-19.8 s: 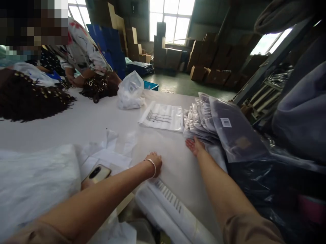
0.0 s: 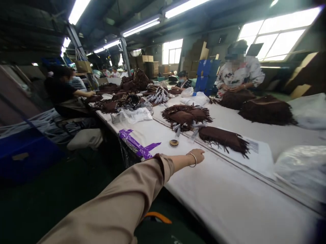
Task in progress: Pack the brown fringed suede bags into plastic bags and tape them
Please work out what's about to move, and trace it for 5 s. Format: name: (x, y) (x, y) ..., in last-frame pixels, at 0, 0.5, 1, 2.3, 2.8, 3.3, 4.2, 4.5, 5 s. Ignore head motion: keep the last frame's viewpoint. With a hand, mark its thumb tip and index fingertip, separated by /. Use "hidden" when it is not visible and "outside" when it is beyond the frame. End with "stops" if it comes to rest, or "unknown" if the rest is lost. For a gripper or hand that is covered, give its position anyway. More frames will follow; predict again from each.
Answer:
brown fringed suede bag: (190, 110) (190, 110) (190, 110) (183, 109) (183, 100) (211, 183) (238, 190) (235, 197) (239, 199)
left hand: (203, 156)/(204, 153) (203, 154)/(201, 155) (195, 138)/(195, 136) (179, 105)/(179, 104) (181, 92)/(181, 92) (212, 186)/(213, 181) (237, 189)/(231, 185) (201, 186)/(204, 186) (197, 175)/(198, 174)

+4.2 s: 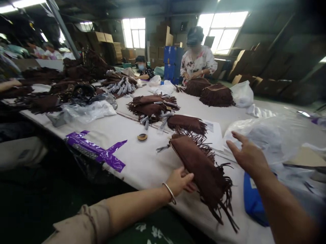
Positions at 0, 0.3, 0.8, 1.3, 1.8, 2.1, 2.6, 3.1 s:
brown fringed suede bag: (200, 169) (188, 167) (185, 167) (184, 167) (177, 169) (180, 171) (178, 168) (174, 165)
left hand: (195, 176)/(192, 171) (167, 179)/(170, 178) (164, 169)/(166, 166) (161, 145)/(164, 145) (153, 184)/(155, 193) (177, 183)/(182, 192) (177, 191)/(178, 196) (173, 193)/(176, 186)
right hand: (222, 144)/(226, 134) (180, 188)/(178, 174) (172, 177)/(174, 164) (182, 168)/(177, 156) (182, 182)/(173, 167) (180, 181)/(174, 169) (178, 194)/(174, 174) (184, 178)/(179, 165)

